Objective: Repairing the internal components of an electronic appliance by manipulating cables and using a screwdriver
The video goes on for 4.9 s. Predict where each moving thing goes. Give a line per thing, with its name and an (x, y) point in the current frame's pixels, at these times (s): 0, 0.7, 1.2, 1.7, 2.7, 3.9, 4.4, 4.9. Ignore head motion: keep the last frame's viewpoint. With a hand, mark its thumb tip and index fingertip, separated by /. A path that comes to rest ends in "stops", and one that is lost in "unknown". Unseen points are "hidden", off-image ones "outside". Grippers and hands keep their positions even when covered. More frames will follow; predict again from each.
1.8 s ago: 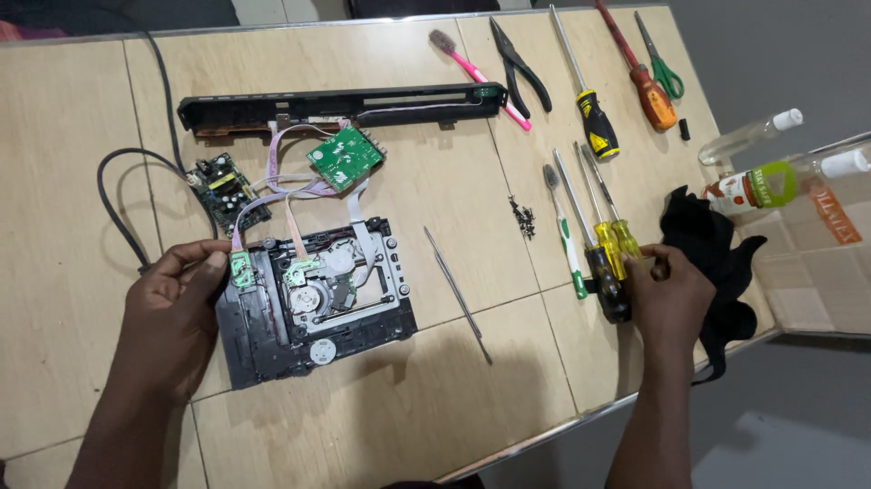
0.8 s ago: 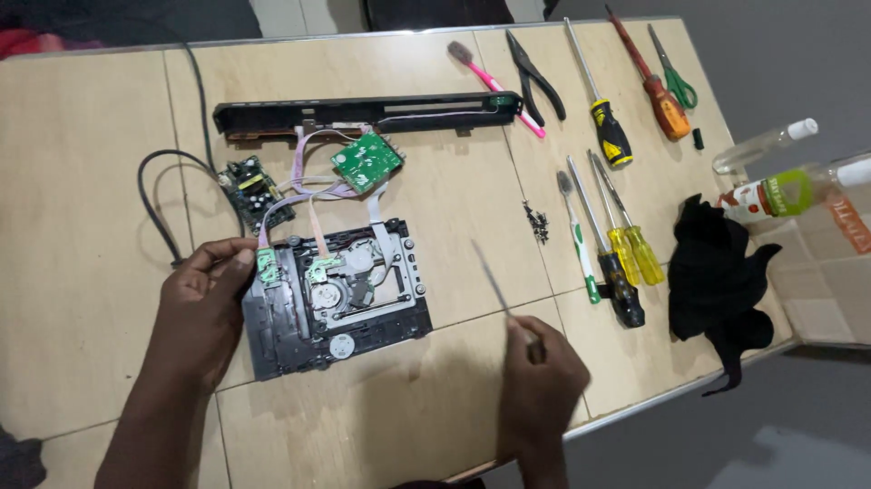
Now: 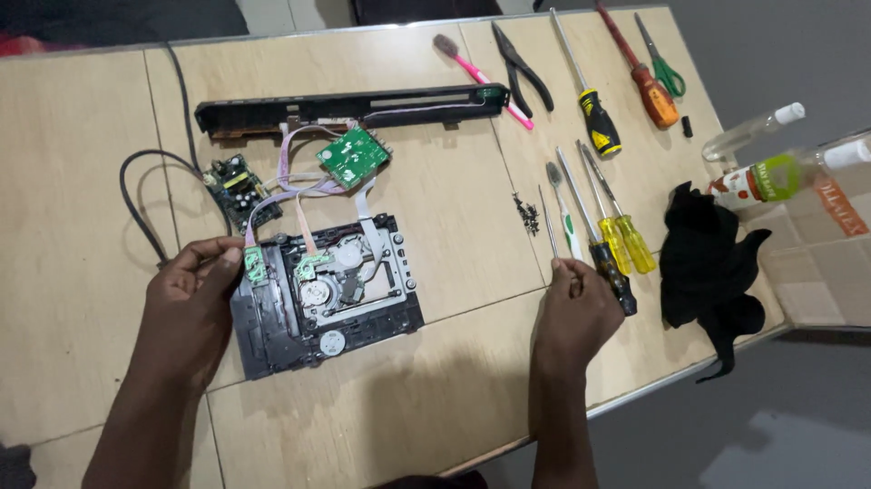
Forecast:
thin metal spudger rod: (551, 242) (551, 245) (510, 229) stops
small flat metal blade: (574, 287) (572, 315) (458, 286) (308, 249) (250, 240) (251, 243) (246, 246) (241, 249)
small narrow green circuit board: (253, 265) (252, 263) (256, 259) (241, 261) (232, 260) (236, 264) stops
left hand: (235, 251)/(243, 243) (236, 252)/(243, 242) (233, 251)/(242, 242) (222, 248)/(232, 242) (221, 248)/(227, 233) (225, 253)/(229, 233) (221, 254)/(227, 235) (216, 256)/(224, 238)
right hand: (564, 263)/(562, 263) (564, 285)/(567, 280) (531, 296)/(504, 275) (303, 254)/(305, 233) (258, 240)/(267, 229) (254, 243)/(268, 233) (254, 250)/(260, 242) (248, 252)/(256, 248)

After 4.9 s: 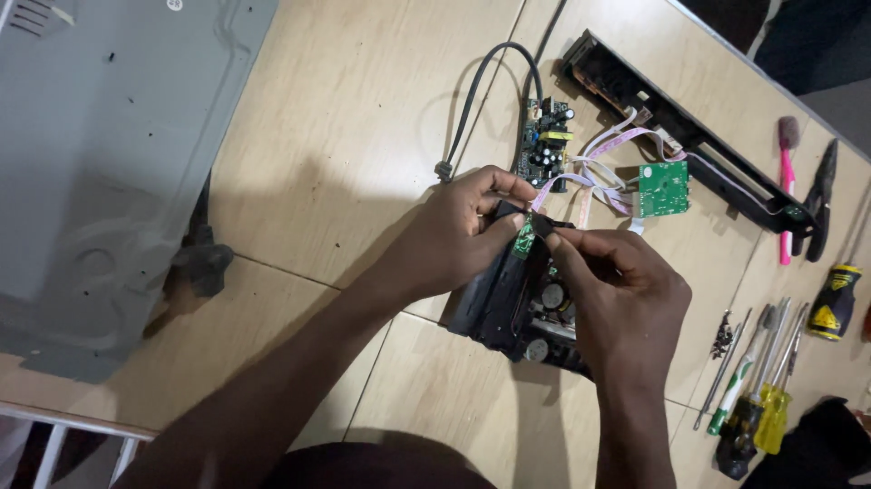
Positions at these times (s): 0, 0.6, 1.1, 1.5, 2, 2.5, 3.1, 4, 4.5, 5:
small flat metal blade: (544, 227) (546, 234) (542, 235) (573, 237) (559, 242) (564, 232) (553, 235) (547, 236) (554, 238) (561, 241)
right hand: (554, 238)/(557, 237) (550, 250)/(555, 242) (553, 238)/(545, 235) (584, 246)/(589, 234) (568, 250)/(576, 247) (583, 237)/(580, 232) (563, 236)/(558, 238) (548, 242)/(546, 234) (573, 239)/(542, 232) (580, 239)/(576, 259)

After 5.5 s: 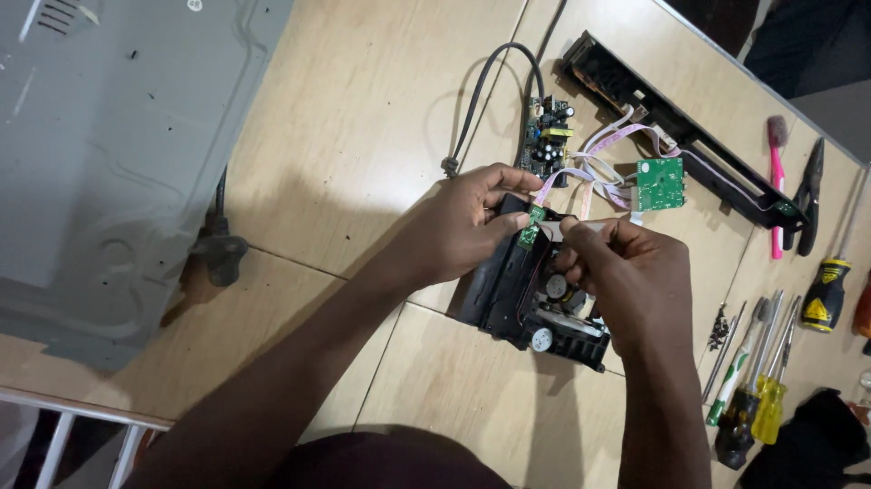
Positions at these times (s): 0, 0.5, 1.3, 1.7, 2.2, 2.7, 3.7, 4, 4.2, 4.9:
right hand: (565, 221)/(567, 257) (562, 219)/(565, 255) (555, 216)/(555, 250) (557, 227)/(552, 237) (580, 233)/(543, 228) (567, 226)/(559, 232) (570, 226)/(544, 231) (572, 225)/(544, 226) (562, 225)/(557, 230) (571, 222)/(561, 240)

